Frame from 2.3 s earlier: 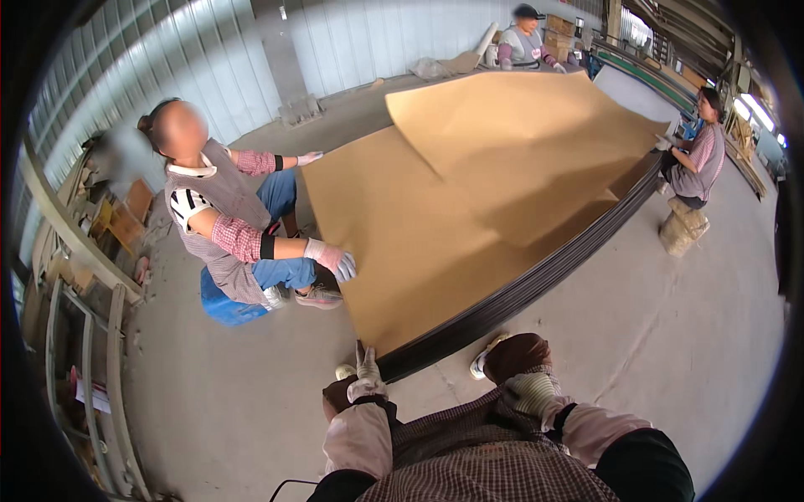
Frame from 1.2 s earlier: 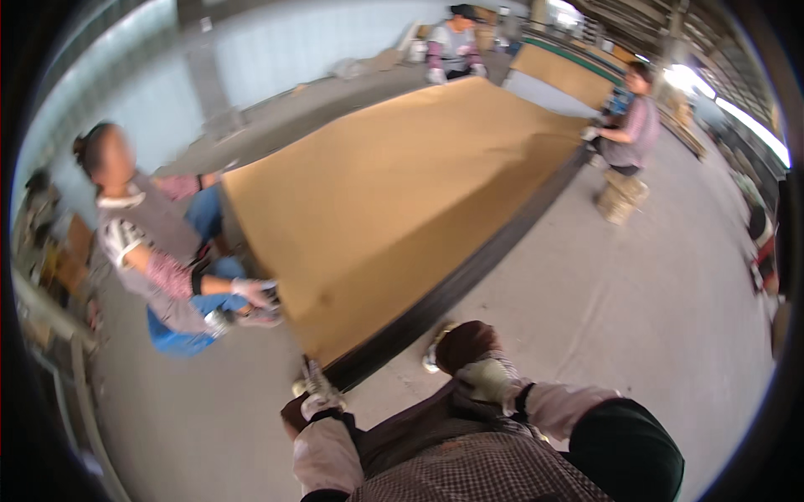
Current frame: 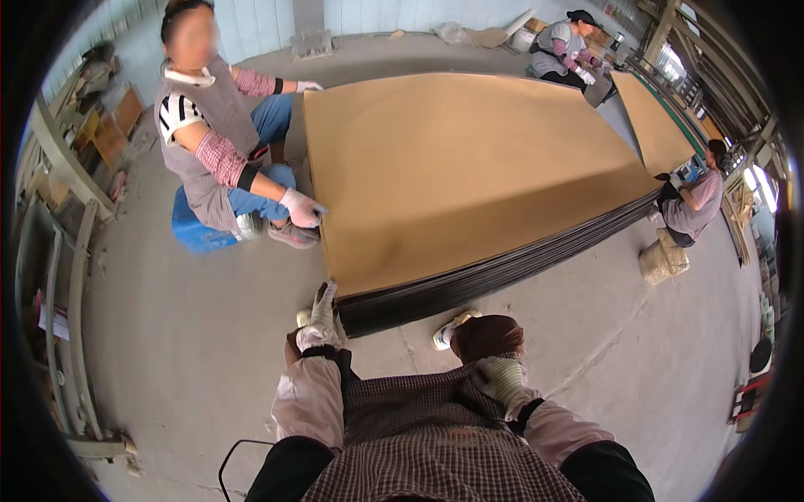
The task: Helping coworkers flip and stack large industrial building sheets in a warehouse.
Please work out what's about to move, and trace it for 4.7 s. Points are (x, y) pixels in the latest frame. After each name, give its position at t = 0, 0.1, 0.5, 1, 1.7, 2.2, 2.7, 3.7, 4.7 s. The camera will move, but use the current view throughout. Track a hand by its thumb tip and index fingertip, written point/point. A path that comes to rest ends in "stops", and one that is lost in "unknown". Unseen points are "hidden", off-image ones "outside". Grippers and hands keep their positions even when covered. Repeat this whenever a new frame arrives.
large tan sheet with grey back: (459, 169) (459, 175) (463, 174) (398, 229) stops
left hand: (332, 287)/(329, 283) (344, 289)/(337, 281) (348, 291)/(339, 282) (355, 292)/(338, 281) (356, 294)/(341, 278) (356, 294)/(341, 284) (360, 292)/(341, 283) (345, 291)/(330, 289) (352, 290)/(340, 287)

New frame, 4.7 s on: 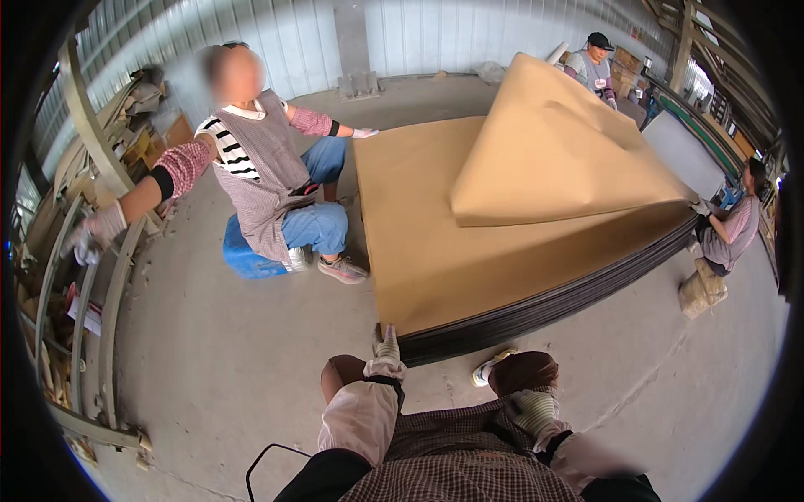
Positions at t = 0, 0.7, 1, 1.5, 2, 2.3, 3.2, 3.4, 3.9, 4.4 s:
large tan sheet with grey back: (559, 157) (559, 157) (559, 157) (559, 157) (559, 157) (559, 157) (559, 157) (559, 157) (551, 199) (548, 200)
left hand: (391, 326)/(379, 322) (381, 316)/(346, 293) (372, 311)/(343, 288) (379, 304)/(357, 288) (377, 299)/(375, 290) (375, 298)/(377, 291) (375, 312)/(374, 289) (397, 318)/(390, 291) (441, 315)/(460, 288) (423, 297)/(427, 266)

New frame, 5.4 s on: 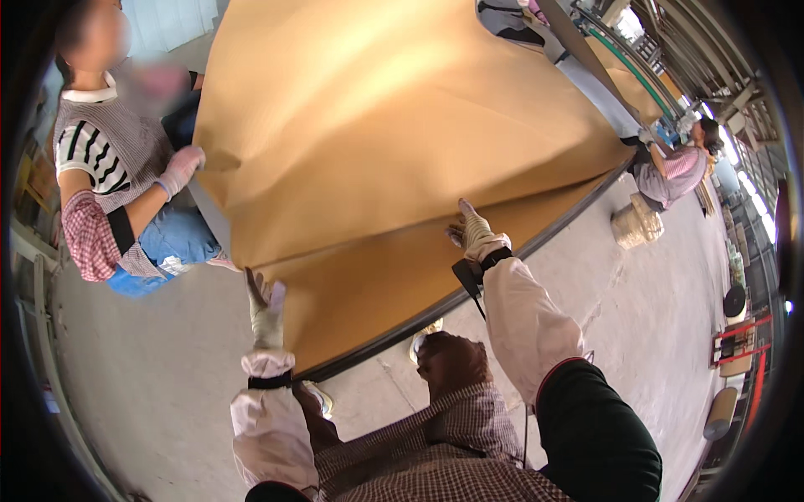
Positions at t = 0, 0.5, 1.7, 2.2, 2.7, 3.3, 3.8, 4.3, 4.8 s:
large tan sheet with grey back: (402, 125) (343, 142) (434, 238) (311, 281) (299, 330) hidden hidden hidden hidden
large tan sheet with grey back: (584, 56) (584, 56) (584, 56) (395, 126) (389, 132) (414, 155) (420, 164) (428, 169) (435, 168)
left hand: (279, 281)/(254, 267) (250, 281)/(241, 284) (270, 330)/(277, 327) (292, 330)/(288, 329) (293, 324)/(293, 323) (274, 322)/(279, 321) (274, 325)/(290, 329) (256, 339)/(284, 333) (287, 337)/(271, 322)
right hand: (464, 202)/(457, 216) (467, 225)/(483, 220) (521, 199)/(516, 206) (430, 194)/(429, 202) (431, 237)/(434, 236) (452, 269)/(453, 267) (446, 276)/(451, 274) (445, 333)/(450, 333) (451, 446)/(457, 435)

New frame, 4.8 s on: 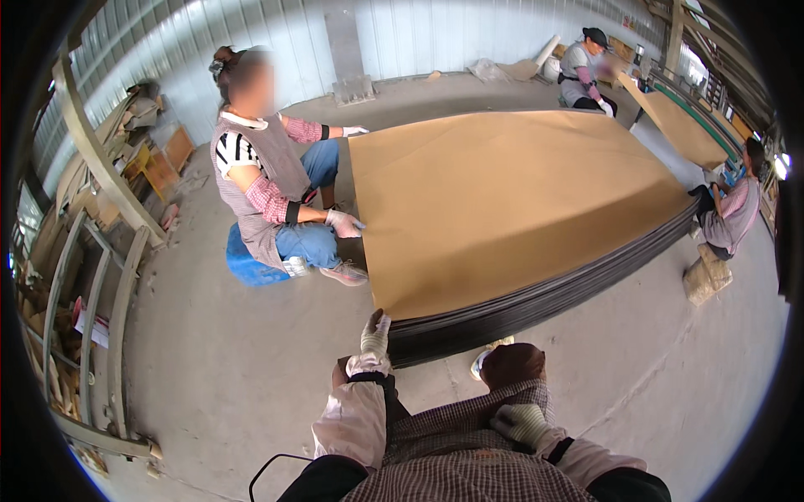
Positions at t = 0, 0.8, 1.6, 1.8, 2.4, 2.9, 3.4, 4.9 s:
large tan sheet with grey back: (678, 125) (678, 125) (678, 125) (678, 125) (678, 125) (678, 125) (678, 125) (509, 200)
left hand: (385, 315)/(375, 306) (380, 319)/(378, 309) (393, 325)/(386, 313) (391, 324)/(387, 314) (388, 324)/(381, 313) (379, 322)/(381, 315) (379, 326)/(375, 316) (383, 327)/(384, 319)
right hand: (493, 424)/(501, 419) (499, 424)/(502, 418) (498, 417)/(507, 415) (499, 416)/(508, 414) (496, 418)/(503, 413) (491, 418)/(497, 410) (493, 415)/(497, 408) (477, 304)/(476, 302)

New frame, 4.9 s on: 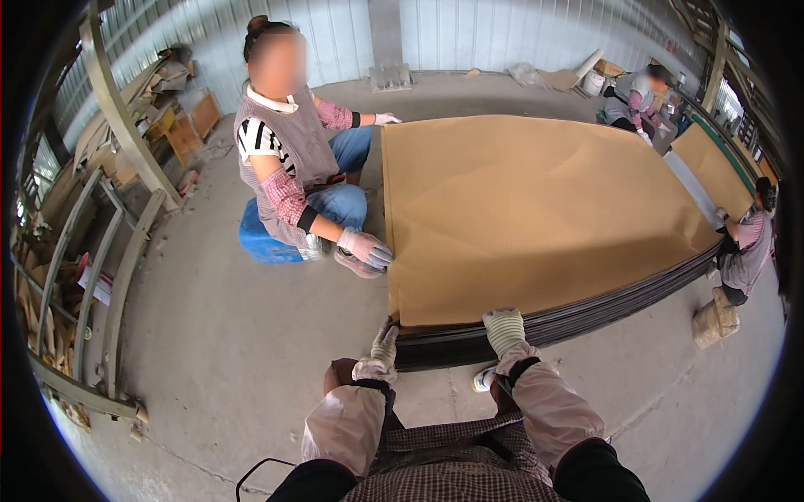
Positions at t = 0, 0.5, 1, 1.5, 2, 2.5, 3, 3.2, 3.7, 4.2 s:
left hand: (389, 329)/(390, 321) (384, 320)/(391, 318) (395, 332)/(387, 318) (398, 332)/(393, 322) (397, 330)/(383, 319) (396, 331)/(385, 320) (383, 333)/(377, 324) (376, 340)/(370, 332) (378, 338)/(372, 330) (390, 332)/(379, 319)
right hand: (488, 319)/(488, 317) (474, 328)/(472, 322) (496, 414)/(494, 402) (497, 448)/(503, 437) stops

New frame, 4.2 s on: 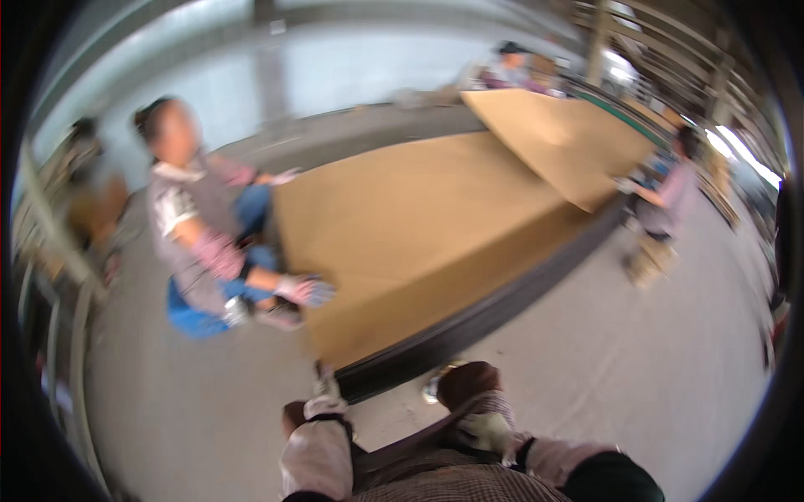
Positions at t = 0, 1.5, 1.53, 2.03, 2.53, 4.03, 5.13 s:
large tan sheet with grey back: (565, 141) (565, 141) (565, 141) (418, 233) (420, 231) (441, 230) (441, 230)
left hand: (327, 369)/(315, 361) (314, 351)/(295, 343) (316, 349)/(296, 339) (336, 352)/(331, 339) (331, 358)/(323, 349) (321, 361)/(313, 352) (338, 363)/(327, 350)

